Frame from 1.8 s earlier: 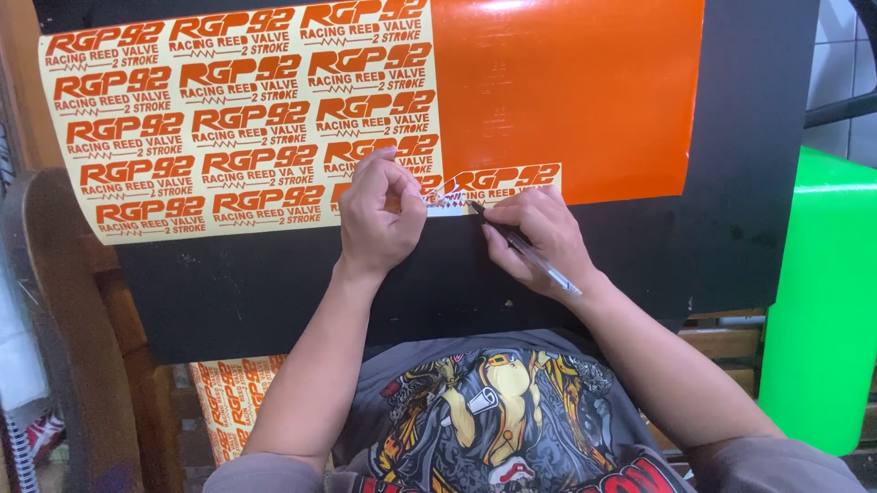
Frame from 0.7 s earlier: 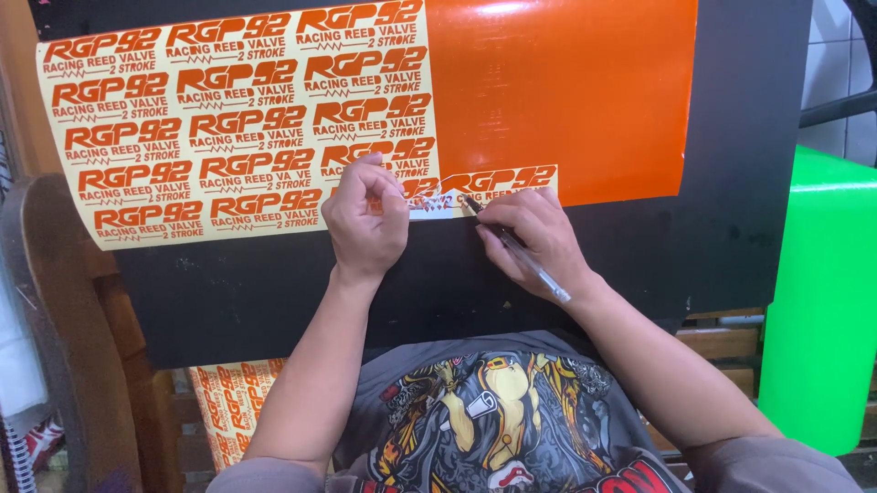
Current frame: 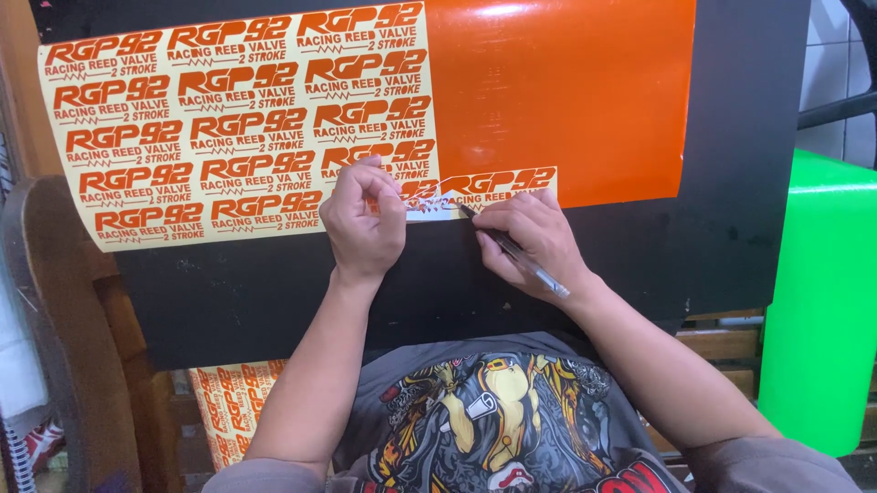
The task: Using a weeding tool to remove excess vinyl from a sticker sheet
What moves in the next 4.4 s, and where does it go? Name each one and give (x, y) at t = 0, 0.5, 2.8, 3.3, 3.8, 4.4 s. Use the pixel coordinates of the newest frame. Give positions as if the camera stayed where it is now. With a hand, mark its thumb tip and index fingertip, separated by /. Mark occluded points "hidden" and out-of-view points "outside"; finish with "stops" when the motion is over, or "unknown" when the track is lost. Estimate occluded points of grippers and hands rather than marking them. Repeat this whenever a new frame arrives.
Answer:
pen-style weeding tool: (515, 251) (509, 257) (519, 261) (673, 169) (649, 169) (634, 161)
right hand: (478, 238)/(473, 224) (473, 243)/(459, 218) (489, 241)/(475, 219) (654, 138)/(664, 100) (622, 148)/(643, 107) (611, 143)/(623, 110)

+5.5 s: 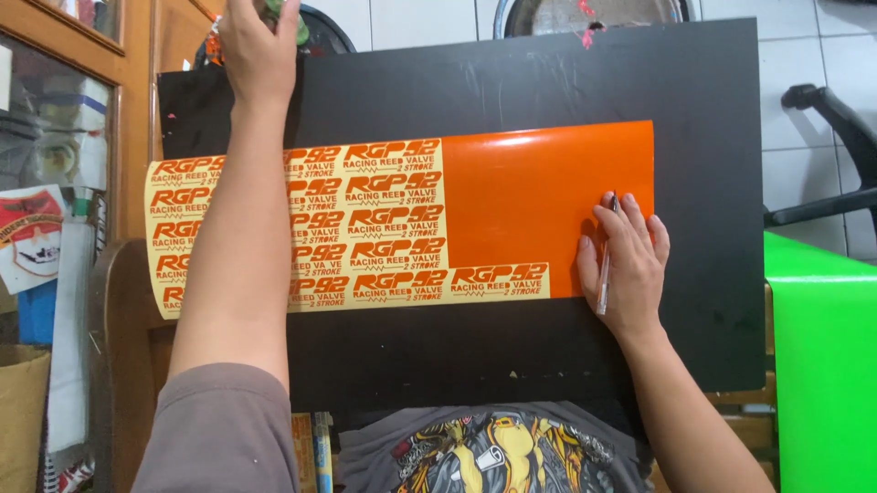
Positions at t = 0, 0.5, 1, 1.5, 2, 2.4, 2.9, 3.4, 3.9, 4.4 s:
left hand: outside (416, 117)/(362, 87) (544, 306)/(510, 241) (554, 288)/(521, 229) (501, 278)/(467, 225) (515, 271)/(494, 221) (558, 270)/(542, 223) (528, 281)/(505, 231) (498, 295)/(468, 245) (491, 285)/(447, 233)

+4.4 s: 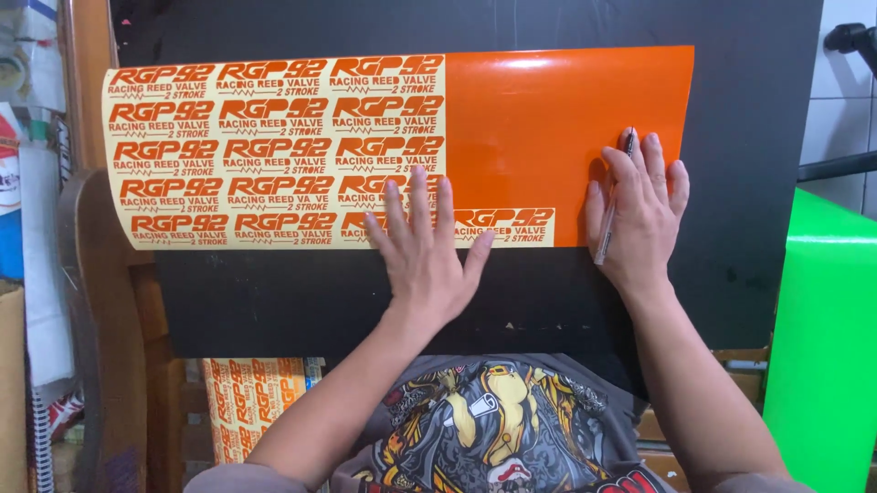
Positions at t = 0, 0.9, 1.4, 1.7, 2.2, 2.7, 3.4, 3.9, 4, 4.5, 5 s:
pen-style weeding tool: (612, 199) (610, 199) (611, 201) (612, 199) (613, 198) (614, 198) (610, 201) (611, 199) (610, 200) (609, 198) (642, 204)
left hand: (496, 236)/(451, 176) (563, 224)/(551, 169) (567, 237)/(562, 184) (525, 247)/(511, 196) (542, 246)/(534, 195) (479, 224)/(450, 169) (564, 224)/(548, 165) (502, 247)/(482, 197) (483, 240)/(458, 189) (571, 224)/(545, 160) (491, 237)/(476, 181)
right hand: (596, 180)/(603, 149) (595, 178)/(604, 149) (594, 181)/(603, 149) (594, 181)/(603, 149) (595, 181)/(603, 148) (594, 180)/(603, 147) (590, 184)/(602, 148) (592, 183)/(601, 148) (593, 182)/(602, 149) (593, 183)/(603, 149) (618, 177)/(634, 141)

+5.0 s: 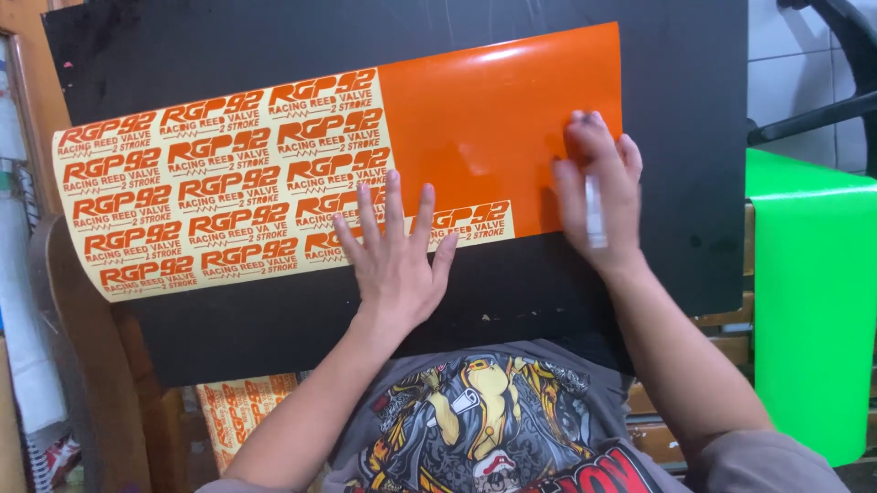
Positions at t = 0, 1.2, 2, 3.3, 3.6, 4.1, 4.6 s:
pen-style weeding tool: (592, 185) (566, 250) (558, 244) (575, 245) (581, 232) (549, 242) (549, 239)
lacy piece of excess vinyl: hidden hidden hidden hidden (507, 186) (500, 181) (487, 179)
left hand: (456, 236)/(433, 184) (509, 236)/(503, 194) (505, 233)/(504, 197) (511, 194)/(502, 191) (499, 189)/(494, 193) (486, 187)/(483, 195) (476, 185)/(472, 197)
right hand: (566, 162)/(576, 124) (529, 224)/(540, 214) (520, 221)/(528, 210) (544, 217)/(548, 202) (540, 206)/(548, 190) (512, 217)/(516, 209) (511, 215)/(512, 207)

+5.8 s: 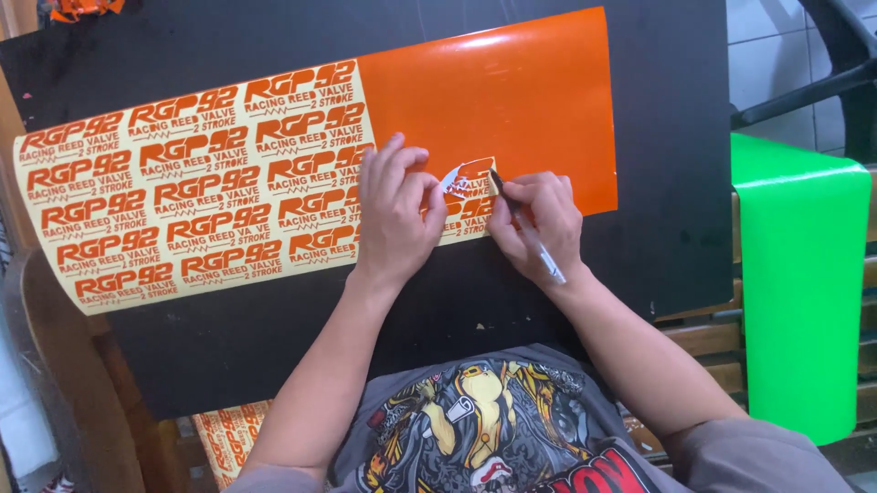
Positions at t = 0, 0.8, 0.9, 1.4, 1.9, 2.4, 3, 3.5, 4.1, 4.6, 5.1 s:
lacy piece of excess vinyl: (455, 181) (453, 183) (453, 183) (447, 182) (437, 187) (435, 186) (431, 185) (427, 186) (421, 185) (418, 186) (424, 195)
left hand: (441, 186)/(435, 193) (435, 188)/(431, 195) (436, 188)/(431, 195) (430, 189)/(425, 195) (417, 190)/(414, 197) (415, 189)/(411, 197) (409, 187)/(403, 195) (408, 187)/(401, 197) (398, 185)/(393, 193) (395, 185)/(394, 196) (403, 196)/(401, 203)
right hand: (499, 200)/(503, 191) (487, 198)/(490, 188) (481, 203)/(485, 193) (485, 215)/(492, 207) (478, 219)/(487, 210) (472, 225)/(477, 212) (469, 225)/(475, 211) (470, 226)/(473, 211) (472, 224)/(475, 210) (488, 201)/(491, 183) (483, 208)/(489, 194)

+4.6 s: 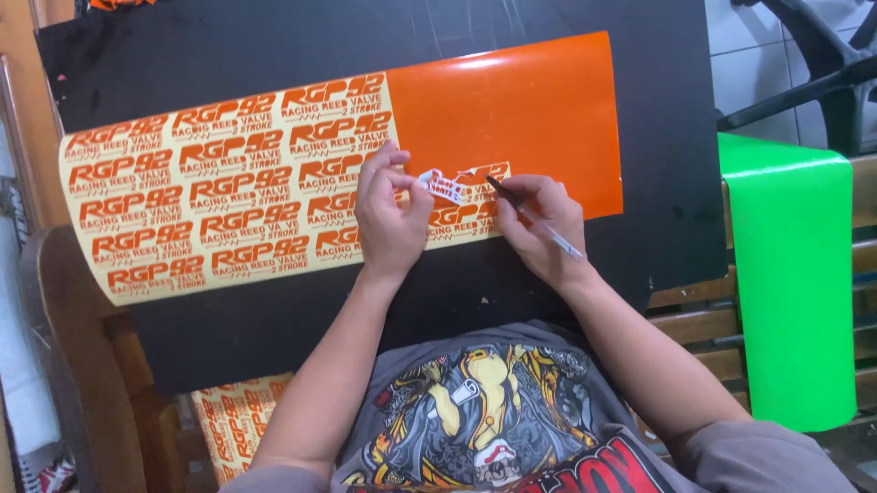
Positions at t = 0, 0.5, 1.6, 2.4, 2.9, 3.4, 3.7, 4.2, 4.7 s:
pen-style weeding tool: (536, 219) (529, 223) (519, 222) (531, 222) (531, 227) (526, 228) (515, 231) (526, 228) (513, 225)
lacy piece of excess vinyl: (440, 185) (444, 193) (443, 196) (438, 203) (450, 204) (441, 205) (437, 206) (443, 204) (433, 204)
left hand: (418, 184)/(417, 194) (426, 194)/(423, 200) (419, 196)/(415, 202) (415, 205)/(415, 214) (431, 202)/(434, 203) (412, 194)/(416, 200) (408, 194)/(413, 199) (430, 201)/(433, 182) (407, 196)/(418, 183)
right hand: (502, 201)/(506, 184) (497, 208)/(503, 196) (490, 212)/(491, 199) (496, 210)/(498, 192) (499, 209)/(499, 193) (490, 216)/(493, 198) (483, 221)/(483, 205) (489, 216)/(491, 197) (475, 214)/(481, 199)

